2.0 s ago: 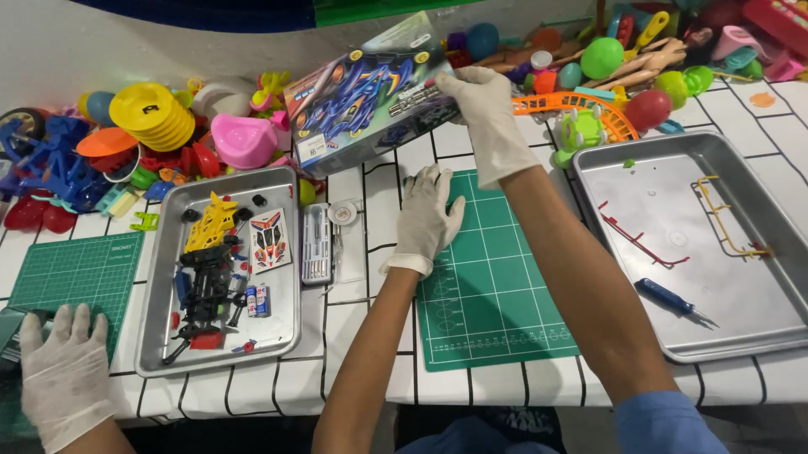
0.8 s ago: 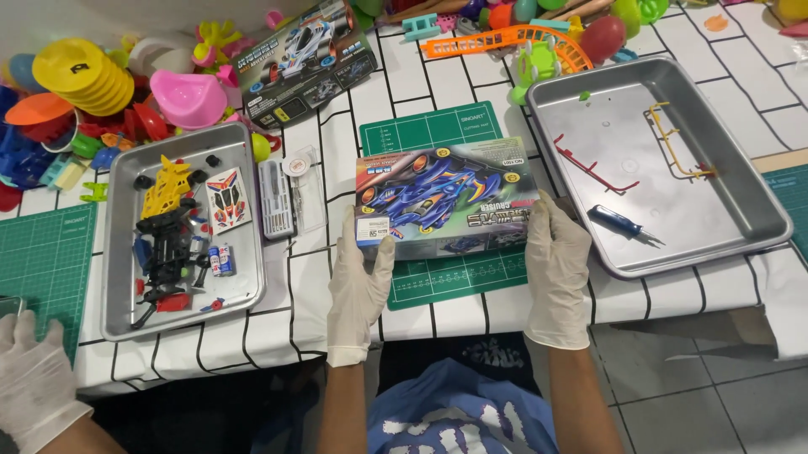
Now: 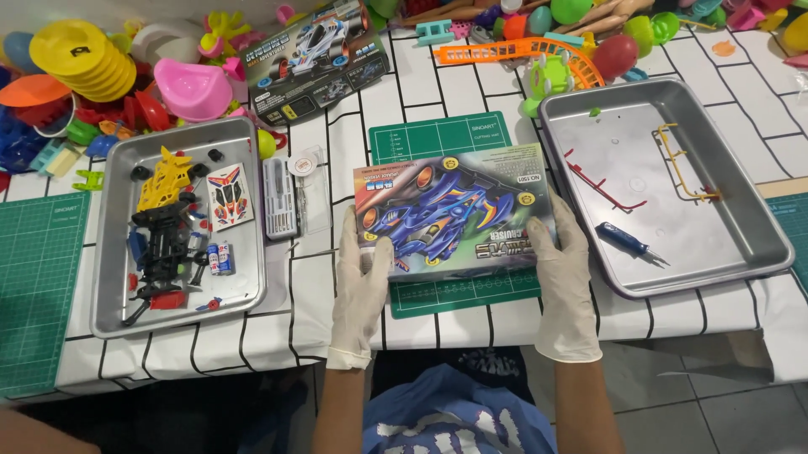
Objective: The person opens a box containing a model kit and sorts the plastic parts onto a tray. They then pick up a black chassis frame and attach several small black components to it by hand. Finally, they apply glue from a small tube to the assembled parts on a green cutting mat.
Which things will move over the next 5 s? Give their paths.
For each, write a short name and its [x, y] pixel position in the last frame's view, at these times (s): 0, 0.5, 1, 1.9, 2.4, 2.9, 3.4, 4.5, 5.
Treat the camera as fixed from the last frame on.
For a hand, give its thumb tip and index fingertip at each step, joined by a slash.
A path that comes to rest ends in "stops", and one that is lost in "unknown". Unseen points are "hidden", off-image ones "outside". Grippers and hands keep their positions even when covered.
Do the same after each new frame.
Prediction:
printed model kit box lid: [452, 212] [448, 202] [480, 130] [456, 114] [441, 109] [440, 193] stops
gray cardboard box base: hidden hidden [454, 247] [427, 235] [414, 276] [415, 190] [472, 119] [436, 146] [436, 142]
black chassis frame: hidden hidden hidden [446, 231] [440, 271] [446, 193] [493, 121] [449, 141] [450, 139]
red car body shell: hidden hidden hidden [378, 218] [365, 258] [365, 174] [417, 102] [392, 133] [393, 134]
blue and orange sticker sheet: hidden hidden hidden [412, 278] [397, 321] [393, 241] hidden [422, 182] [435, 175]
bunch of small kit parts: hidden hidden hidden [374, 269] [355, 315] [351, 228] [420, 136] [388, 174] [384, 174]
left hand: [395, 232]/[353, 204] [399, 226]/[349, 194] [373, 192]/[314, 119] [337, 248]/[332, 242] [308, 289]/[320, 263] [298, 196]/[299, 173] [378, 118]/[389, 114] [379, 215]/[366, 156] [447, 210]/[436, 190]
right hand: [522, 214]/[542, 184] [538, 211]/[549, 176] [639, 150]/[657, 108] [534, 158]/[540, 124] [457, 154]/[473, 135] [524, 163]/[515, 127] [541, 119]/[555, 88] [509, 136]/[506, 108] [514, 133]/[516, 126]

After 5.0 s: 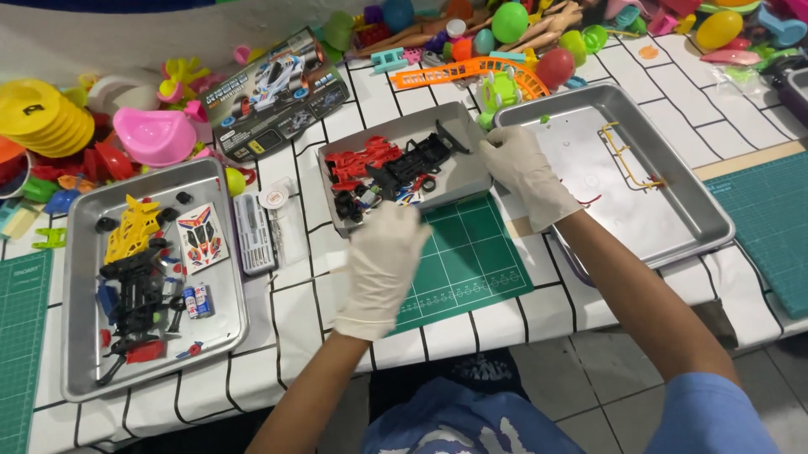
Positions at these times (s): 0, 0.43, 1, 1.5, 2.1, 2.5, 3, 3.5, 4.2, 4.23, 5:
gray cardboard box base: [404, 164] [401, 169] [398, 170] [401, 165] [433, 169] [444, 170] [446, 174] [460, 162] [580, 102] [582, 103] [643, 90]
black chassis frame: [417, 160] [412, 160] [412, 162] [415, 159] [446, 164] [458, 165] [459, 171] [476, 158] [583, 113] [585, 113] [587, 157]
red car body shell: [361, 161] [357, 164] [354, 166] [357, 158] [388, 157] [407, 155] [413, 152] [417, 145] [561, 79] [563, 80] [617, 98]
blue and orange sticker sheet: [407, 195] [395, 201] [396, 201] [398, 201] [422, 212] [432, 212] [431, 216] [444, 207] hidden hidden hidden
bunch of small kit parts: [357, 201] [357, 202] [354, 203] [366, 195] [391, 206] [400, 206] [400, 211] [414, 201] [538, 140] [539, 140] [570, 183]
left hand: [422, 228]/[408, 210] [481, 213]/[483, 208] [445, 214]/[438, 209] [343, 189]/[336, 192] [385, 195]/[376, 184] [393, 197]/[381, 181] [401, 184]/[377, 186] [416, 187]/[401, 169] [521, 108]/[501, 69] [523, 107]/[504, 69] [555, 80]/[584, 29]
right hand: [475, 149]/[476, 141] [471, 141]/[472, 135] [459, 147]/[476, 135] [471, 160]/[470, 144] [497, 169]/[502, 145] [495, 164]/[517, 141] [495, 163]/[514, 147] [534, 132]/[548, 134] [672, 136]/[661, 143] [671, 138]/[659, 145] [653, 120]/[681, 96]

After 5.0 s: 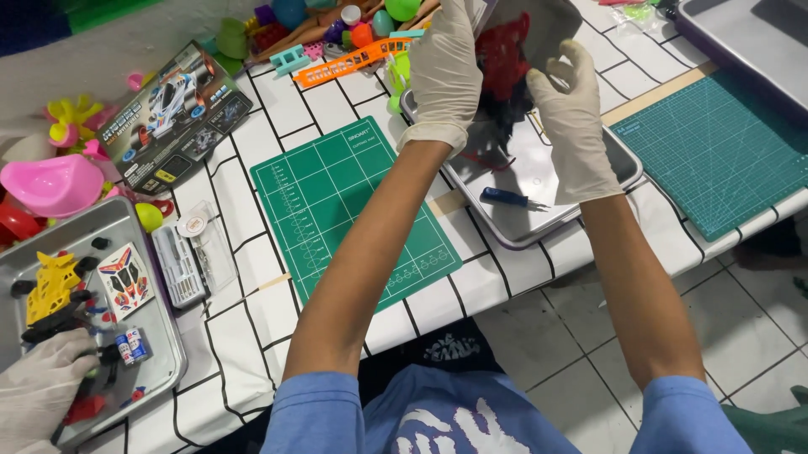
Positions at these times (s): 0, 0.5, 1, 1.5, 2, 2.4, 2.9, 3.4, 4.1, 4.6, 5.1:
printed model kit box lid: hidden [490, 11] [527, 43] [504, 72] [326, 19] [321, 92] [318, 155] [344, 145] [329, 150] stops
gray cardboard box base: [524, 44] [522, 47] [526, 60] [503, 86] [426, 42] [334, 100] [304, 120] [315, 112] stops
black chassis frame: [499, 120] [545, 154] [545, 154] [545, 154] [545, 154] [545, 154] [545, 154] [545, 154] [545, 154] [527, 159] [553, 126]
red car body shell: [502, 57] [525, 116] [520, 170] [519, 172] [505, 177] [488, 184] [488, 184] [504, 179] [557, 172] [550, 184] [550, 184]
blue and orange sticker sheet: hidden [481, 56] [454, 59] [425, 61] [395, 64] [323, 139] [288, 141] [308, 138] stops
bunch of small kit parts: [487, 149] [499, 118] stops
left hand: [442, 49]/outside [452, 38]/[460, 1] [457, 67]/[456, 41] [458, 87]/[448, 68] [351, 51]/[331, 29] [252, 105]/[229, 113] [230, 120]/[213, 134] [318, 157]/[259, 131] [358, 334]/[322, 280] [358, 363]/[330, 322] [342, 362]/[322, 328]
right hand: [534, 74]/[556, 44] [547, 116]/[536, 88] [515, 202]/[511, 170] [516, 196]/[508, 176] [522, 184]/[519, 157] [522, 175]/[523, 153] [532, 184]/[527, 167] [531, 210]/[529, 166] [564, 194]/[576, 188] [576, 148]/[583, 153] [584, 111]/[596, 90]

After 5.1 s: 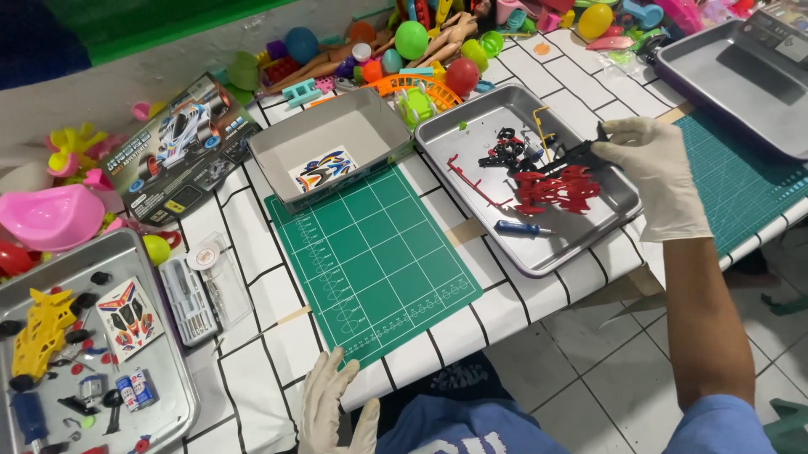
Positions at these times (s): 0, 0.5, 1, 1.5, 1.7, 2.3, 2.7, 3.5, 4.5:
black chassis frame: [568, 161] [585, 146] [442, 301] [368, 314] [372, 309] stops
left hand: [375, 398]/[353, 363] [394, 391]/[374, 359] [452, 391]/[358, 313] [385, 359]/[324, 319] [385, 349]/[321, 311] [377, 359]/[314, 317] stops
right hand: [593, 148]/[602, 129] [630, 129]/[638, 97] [482, 248]/[475, 220] [497, 235]/[477, 215] [551, 174]/[540, 157] [550, 178]/[525, 163] [520, 155]/[508, 142] [522, 156]/[500, 135] [532, 157]/[506, 136]

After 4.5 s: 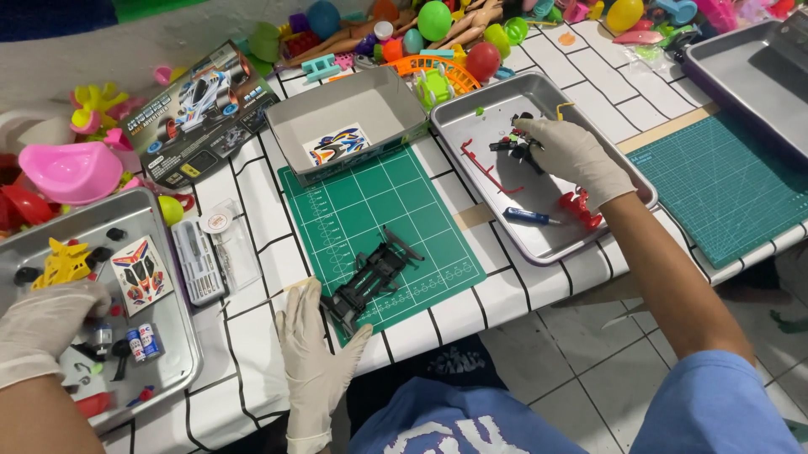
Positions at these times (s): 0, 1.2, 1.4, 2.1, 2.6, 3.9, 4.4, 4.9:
small black wheel: hidden [547, 141] [510, 230] [417, 332] [413, 351] [423, 388] [524, 214] [537, 189]
left hand: [372, 328]/[317, 285] [362, 331]/[303, 287] [371, 342]/[333, 302] [427, 346]/[399, 332] [426, 372]/[403, 343] [423, 402]/[409, 390] [360, 352]/[339, 330] [359, 353]/[347, 325]
right hand: [543, 146]/[518, 123] [544, 149]/[550, 130] [516, 236]/[522, 222] [431, 333]/[438, 329] [421, 357]/[428, 336] [432, 409]/[431, 380] [518, 219]/[523, 211] [563, 165]/[537, 148]

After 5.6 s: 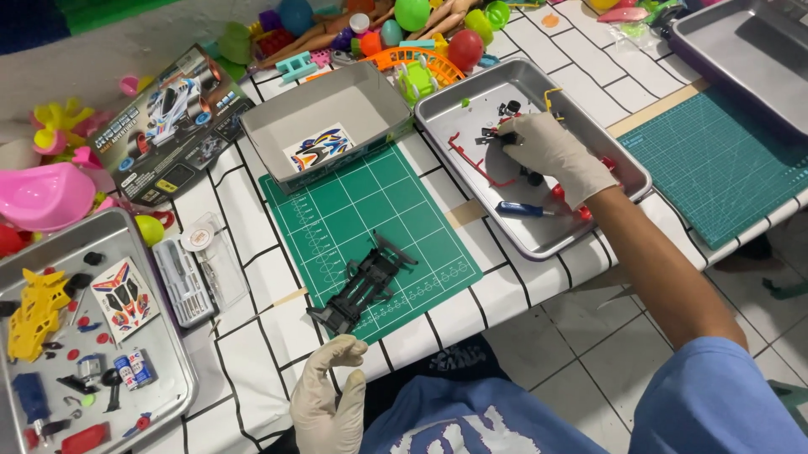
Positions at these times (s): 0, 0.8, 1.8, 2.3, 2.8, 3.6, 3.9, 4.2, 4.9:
small black wheel: [506, 139] [444, 324] [422, 352] [425, 362] [413, 363] [400, 352] [406, 367] [407, 371] [414, 362]
left hand: [358, 370]/[347, 345] [447, 332]/[431, 325] [426, 362]/[408, 331] [430, 370]/[417, 350] [415, 374]/[408, 355] [414, 365]/[399, 349] [417, 381]/[406, 378] [419, 384]/[400, 376] [417, 376]/[401, 356]
right hand: [514, 144]/[498, 134] [456, 335]/[445, 308] [430, 358]/[428, 331] [436, 368]/[432, 345] [437, 378]/[444, 313] [418, 360]/[429, 347] [429, 363]/[430, 347] [426, 374]/[433, 348] [426, 365]/[426, 350]

